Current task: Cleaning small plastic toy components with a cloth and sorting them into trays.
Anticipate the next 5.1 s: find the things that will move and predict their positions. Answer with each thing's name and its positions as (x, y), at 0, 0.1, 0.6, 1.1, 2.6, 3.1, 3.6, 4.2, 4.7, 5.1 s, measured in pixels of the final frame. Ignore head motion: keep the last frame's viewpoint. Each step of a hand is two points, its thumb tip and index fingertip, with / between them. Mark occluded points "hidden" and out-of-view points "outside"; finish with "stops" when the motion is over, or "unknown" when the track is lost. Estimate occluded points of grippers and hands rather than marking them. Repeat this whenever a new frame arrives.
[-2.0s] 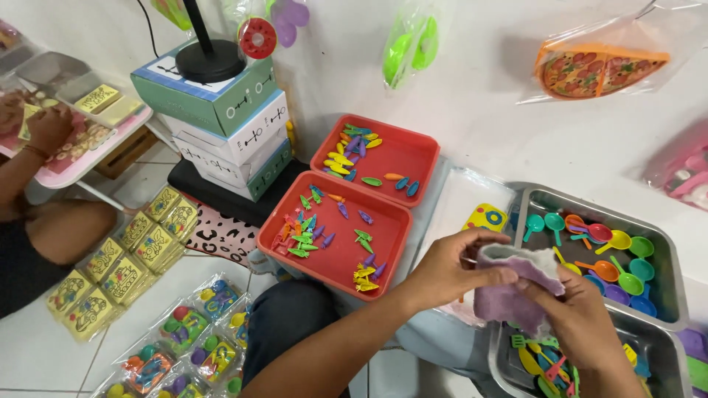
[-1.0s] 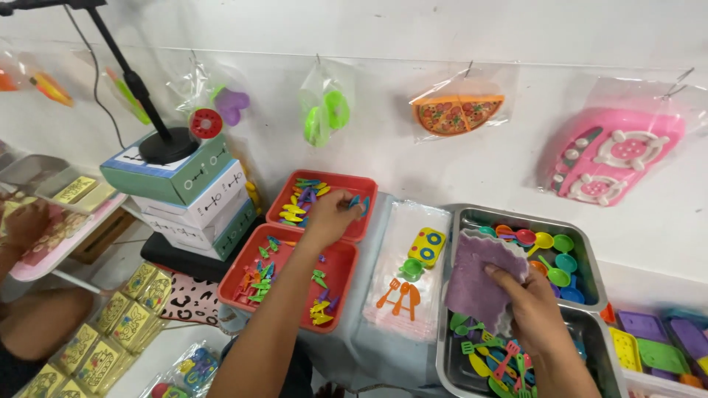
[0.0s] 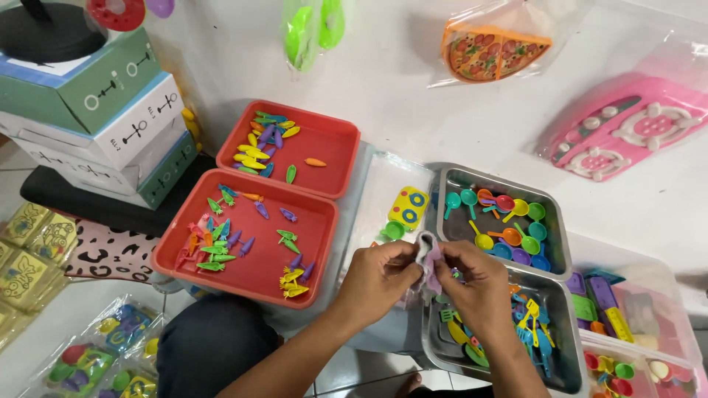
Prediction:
purple cloth: (428, 265) (431, 271) (433, 271) (433, 273) (423, 259) (436, 265) (437, 278) (442, 269) (443, 285) (449, 282)
blue toy vegetable: hidden hidden hidden hidden (408, 234) (424, 246) (431, 266) (435, 259) (439, 269) (433, 251)
left hand: (417, 273)/(421, 261) (422, 270)/(423, 266) (426, 277)/(424, 271) (427, 275)/(425, 259) (412, 252)/(412, 239) (417, 266)/(416, 242) (421, 272)/(414, 238) (426, 272)/(422, 261) (423, 275)/(418, 259) (423, 264)/(425, 251)
right hand: (437, 266)/(433, 253) (437, 277)/(431, 258) (440, 281)/(428, 260) (442, 273)/(432, 260) (434, 258)/(427, 241) (436, 266)/(432, 254) (444, 280)/(424, 265) (442, 263)/(428, 260) (441, 277)/(428, 274) (437, 269)/(437, 259)

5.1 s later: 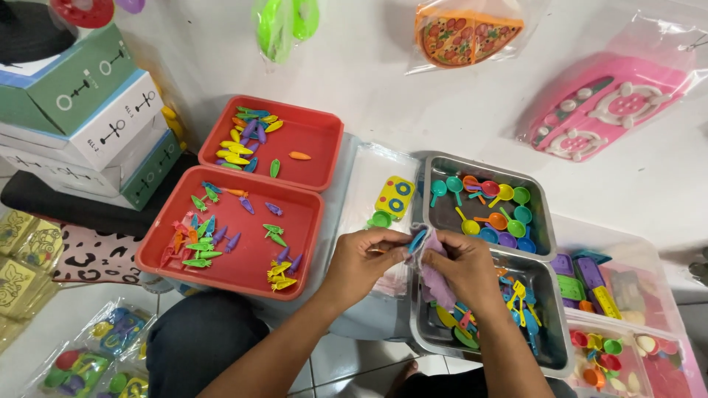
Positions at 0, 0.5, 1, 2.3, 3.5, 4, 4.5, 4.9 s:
purple cloth: (433, 269) (473, 233) (478, 228) (470, 228) (401, 267) (410, 275) stops
blue toy vegetable: (417, 240) (376, 239) (365, 238) (365, 238) hidden hidden hidden hidden
left hand: (406, 252)/(408, 239) (370, 235)/(368, 232) (369, 217)/(361, 201) (281, 253)/(280, 235) (391, 259)/(397, 251) (383, 261)/(398, 258) stops
right hand: (421, 258)/(421, 248) (553, 209)/(463, 196) (491, 212)/(492, 212) (482, 221)/(482, 206) (407, 262)/(406, 242) (406, 259)/(415, 256) (408, 259)/(413, 257) (413, 249)/(413, 255)

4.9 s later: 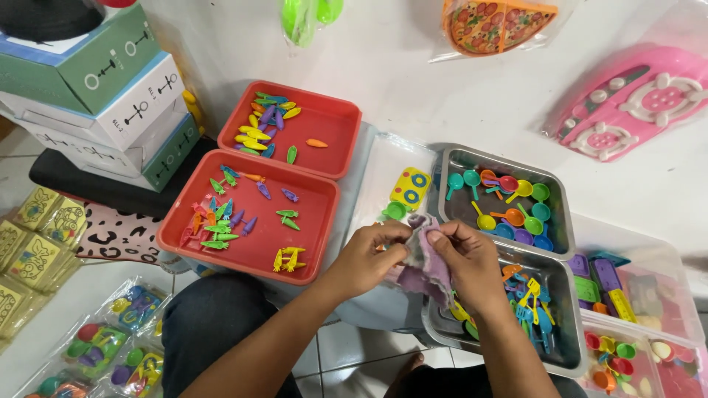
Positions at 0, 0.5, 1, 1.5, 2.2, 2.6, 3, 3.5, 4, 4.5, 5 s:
purple cloth: (426, 263) (423, 259) (427, 251) (457, 239) (428, 257) (430, 243) (417, 260) (423, 268) (419, 264) (525, 226) (558, 220)
purple toy carrot: hidden hidden hidden (408, 217) (433, 219) (432, 211) (423, 239) (422, 247) (422, 229) (387, 198) (392, 219)
left hand: (398, 252)/(414, 246) (399, 250)/(411, 242) (417, 256)/(425, 239) (402, 231)/(412, 221) (405, 239)/(426, 227) (400, 236)/(421, 203) (401, 239)/(423, 212) (410, 249)/(419, 238) (407, 235)/(410, 225) (374, 209)/(374, 199) (377, 211)/(372, 210)
right hand: (429, 236)/(428, 242) (422, 245)/(424, 234) (431, 238)/(431, 230) (473, 219)/(455, 213) (430, 241)/(443, 226) (430, 241)/(439, 222) (424, 248)/(421, 231) (428, 255)/(428, 233) (419, 257)/(445, 220) (598, 226)/(546, 183) (589, 216)/(581, 207)

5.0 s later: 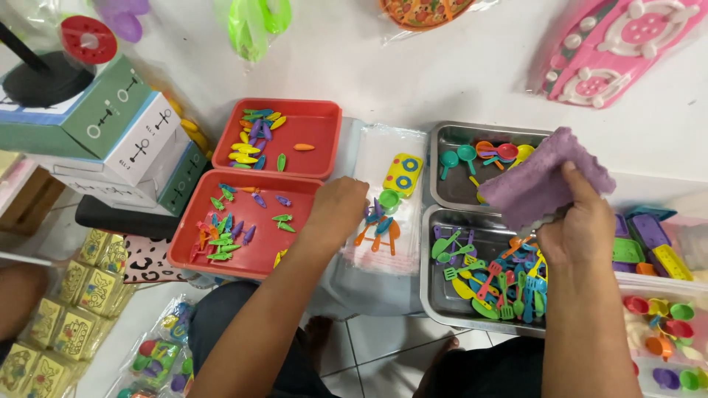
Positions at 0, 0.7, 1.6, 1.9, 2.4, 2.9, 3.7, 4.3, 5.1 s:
purple cloth: (544, 180) (412, 225) (294, 143) (300, 146) (314, 153) (329, 157) (390, 203) (400, 195) (402, 216)
purple toy pan: hidden hidden (484, 154) (484, 154) (484, 154) (489, 164) (393, 183) (417, 179) hidden
left hand: (361, 201)/(357, 201) (385, 215)/(389, 216) (288, 137)/(283, 134) (297, 139)/(292, 135) (316, 143)/(314, 144) (331, 150)/(330, 148) (392, 189)/(393, 207) (374, 192)/(395, 192) (387, 221)/(400, 201)
right hand: (574, 170)/(568, 161) (431, 222)/(427, 210) (567, 179)/(553, 165) (538, 156)/(538, 146) (521, 160)/(518, 154) (500, 171)/(500, 157) (408, 191)/(416, 173) (437, 199)/(439, 190) (421, 227)/(419, 223)

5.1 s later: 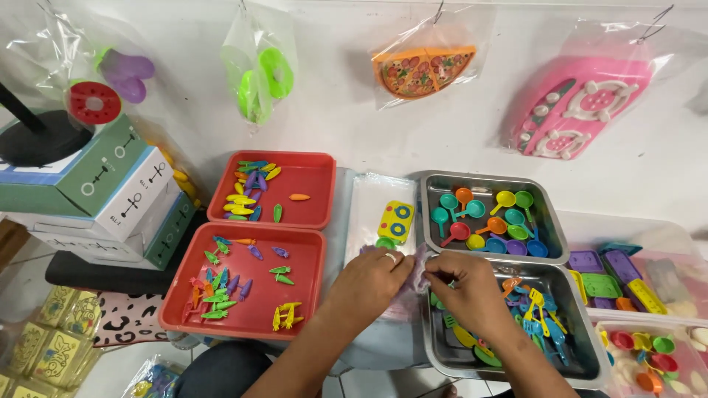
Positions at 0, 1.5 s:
purple cloth: (412, 271) (404, 245)
left hand: (397, 277)/(409, 256) (397, 240)/(404, 229)
right hand: (430, 282)/(428, 278) (431, 257)/(425, 250)

